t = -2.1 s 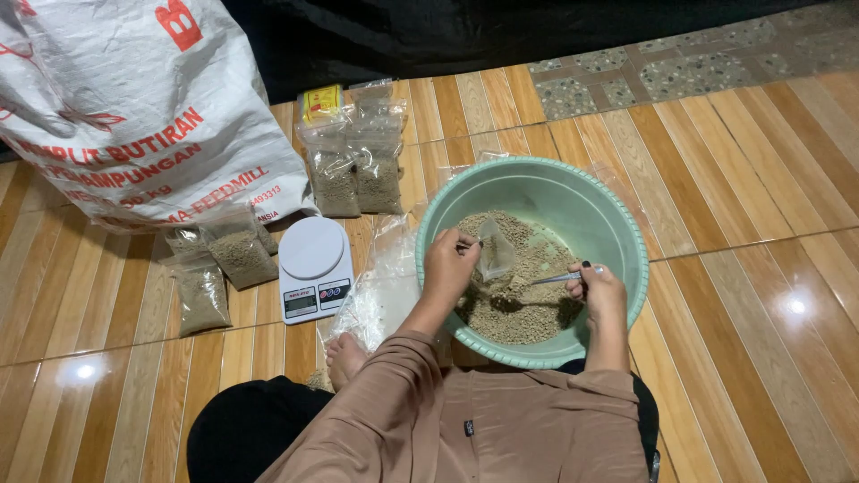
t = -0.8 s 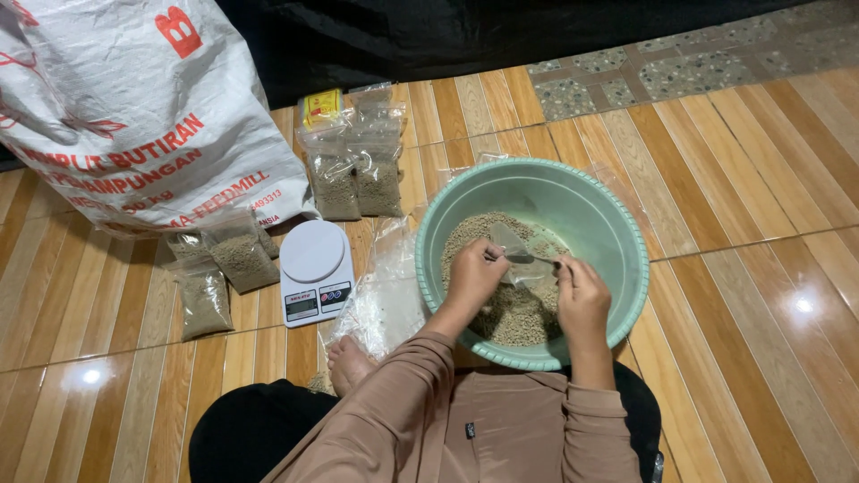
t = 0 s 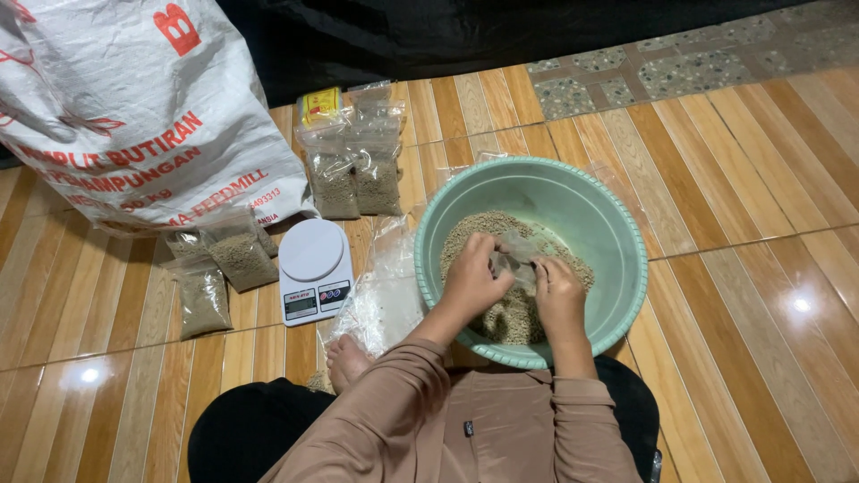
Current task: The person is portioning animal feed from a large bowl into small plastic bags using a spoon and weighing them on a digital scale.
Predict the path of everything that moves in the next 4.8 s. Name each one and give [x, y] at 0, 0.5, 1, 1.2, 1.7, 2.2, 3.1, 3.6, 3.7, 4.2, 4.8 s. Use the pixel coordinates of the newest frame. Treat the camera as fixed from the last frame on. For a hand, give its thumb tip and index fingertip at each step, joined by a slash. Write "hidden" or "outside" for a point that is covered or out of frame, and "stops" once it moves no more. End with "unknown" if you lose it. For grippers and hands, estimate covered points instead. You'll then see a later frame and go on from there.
metal spoon: [532, 263] [532, 265] [534, 264] [530, 262] [544, 254] [575, 257] [528, 273] [539, 288] [546, 291] [565, 294] [555, 265]
small clear plastic bag: [515, 258] [518, 260] [520, 267] [515, 265] [511, 258] [482, 232] [489, 252] [501, 258] [507, 260] [516, 269] [516, 269]
left hand: [504, 273]/[502, 255] [498, 278]/[495, 278] [509, 281]/[496, 272] [509, 270]/[484, 262] [486, 260]/[483, 262] [463, 243]/[461, 245] [468, 250]/[459, 249] [481, 255]/[472, 254] [481, 254]/[477, 254] [497, 267]/[489, 267] [501, 268]/[495, 269]
right hand: [537, 265]/[532, 261] [537, 264]/[536, 262] [543, 261]/[543, 259] [538, 262]/[533, 259] [568, 266]/[558, 267] [618, 261]/[605, 261] [547, 260]/[541, 263] [579, 266]/[569, 271] [587, 268]/[577, 273] [620, 270]/[606, 274] [602, 258]/[586, 262]

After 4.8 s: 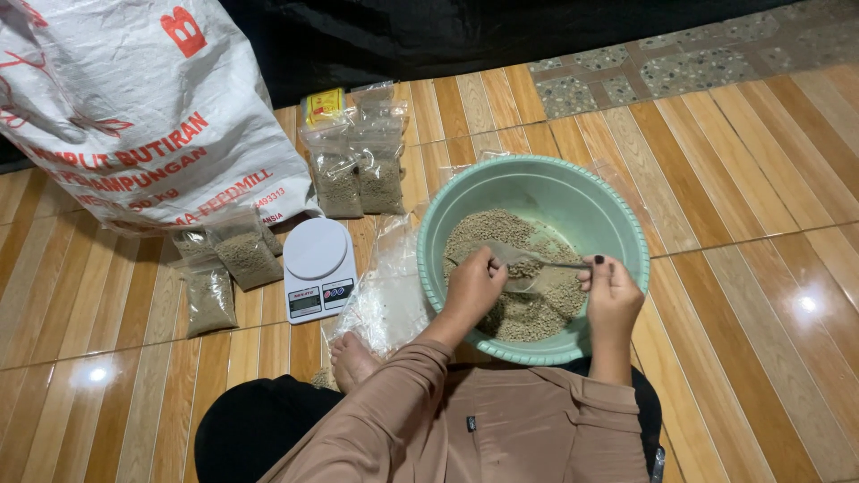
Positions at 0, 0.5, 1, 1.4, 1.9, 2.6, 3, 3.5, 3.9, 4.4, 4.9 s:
metal spoon: [556, 264] [589, 253] [543, 266] [530, 276] [542, 293] [547, 264] [592, 255] [547, 269] [529, 277] [534, 287] [556, 295]
small clear plastic bag: [517, 268] [505, 264] [500, 259] [501, 261] [502, 263] [507, 265] [507, 263] [503, 260] [500, 260] [501, 261] [506, 267]
left hand: [501, 268]/[495, 269] [482, 264]/[475, 266] [478, 255]/[470, 258] [479, 255]/[473, 256] [482, 260]/[475, 258] [492, 269]/[485, 266] [483, 261]/[476, 259] [480, 257]/[475, 256] [478, 255]/[473, 255] [478, 256]/[473, 255] [483, 262]/[478, 261]
right hand: [602, 257]/[586, 261] [643, 258]/[623, 259] [566, 261]/[564, 263] [558, 263]/[551, 268] [588, 273]/[583, 275] [593, 259]/[581, 260] [650, 261]/[631, 262] [569, 264]/[569, 265] [551, 266]/[543, 269] [577, 272]/[573, 274] [606, 278]/[599, 278]

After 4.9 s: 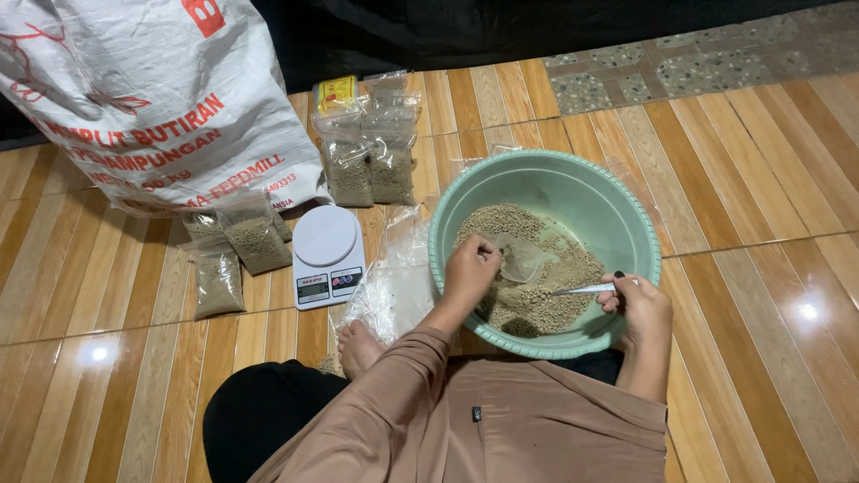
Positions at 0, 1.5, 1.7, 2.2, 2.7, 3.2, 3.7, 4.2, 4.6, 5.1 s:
metal spoon: [569, 291] [556, 269] [551, 272] [539, 282] [558, 292] [569, 277] [593, 257] [576, 263] [557, 280] [559, 297]
right hand: [621, 276]/[614, 276] [579, 264]/[578, 262] [576, 262]/[570, 264] [573, 265]/[566, 268] [606, 273]/[598, 275] [627, 270]/[615, 269] [668, 262]/[644, 263] [604, 262]/[601, 264] [584, 268]/[580, 270] [600, 278]/[597, 279]

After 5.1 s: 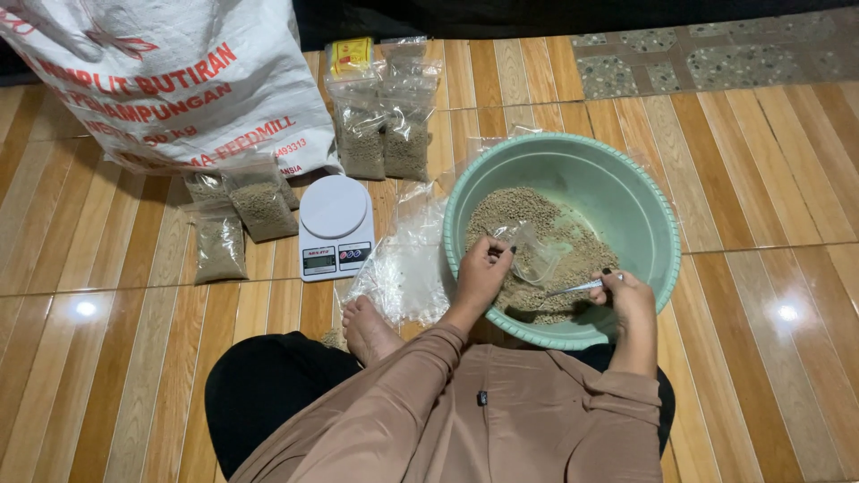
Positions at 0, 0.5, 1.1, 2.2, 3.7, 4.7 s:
metal spoon: [564, 290] [580, 284] [605, 259] [564, 280] [616, 259] [566, 279]
right hand: [607, 273]/[603, 274] [635, 280]/[625, 278] [668, 268]/[649, 267] [592, 270]/[589, 270] [671, 269]/[655, 267] [587, 270]/[581, 270]

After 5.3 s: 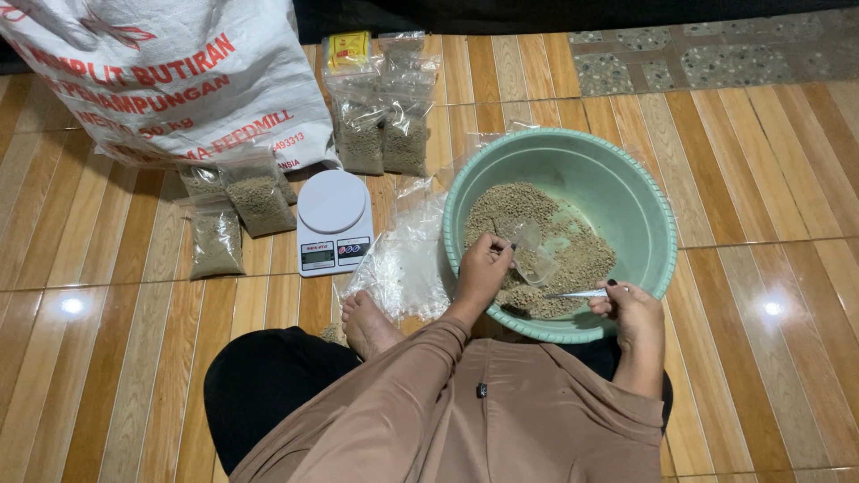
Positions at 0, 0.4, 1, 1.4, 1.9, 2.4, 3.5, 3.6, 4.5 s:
metal spoon: [569, 295] [580, 286] [615, 263] [585, 261] [566, 276] [556, 287] [564, 266] [562, 272] [548, 281]
right hand: [614, 285]/[605, 284] [631, 290]/[623, 283] [679, 281]/[661, 275] [608, 264]/[607, 265] [585, 271]/[584, 268] [595, 278]/[588, 279] [591, 280]/[584, 271] [588, 284]/[581, 277] [568, 297]/[560, 288]

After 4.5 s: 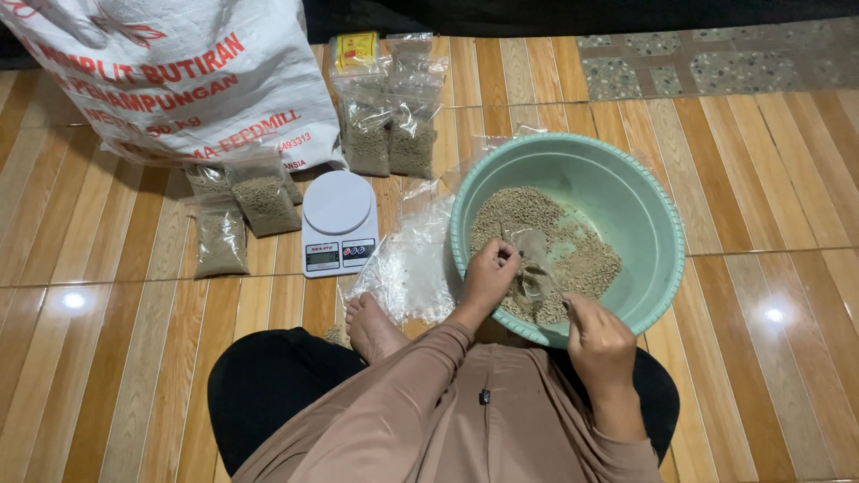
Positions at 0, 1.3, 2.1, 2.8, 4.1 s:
metal spoon: [554, 287] [559, 267] [611, 266] [587, 252] [561, 286]
small clear plastic bag: [532, 263] [537, 259] [541, 251] [540, 226] [528, 238]
left hand: [516, 258]/[514, 258] [550, 283]/[517, 286] [527, 253]/[523, 259] [520, 212]/[518, 215] [507, 231]/[506, 237]
right hand: [574, 303]/[567, 294] [570, 271]/[563, 260] [658, 283]/[651, 278] [612, 266]/[610, 258] [606, 279]/[600, 280]

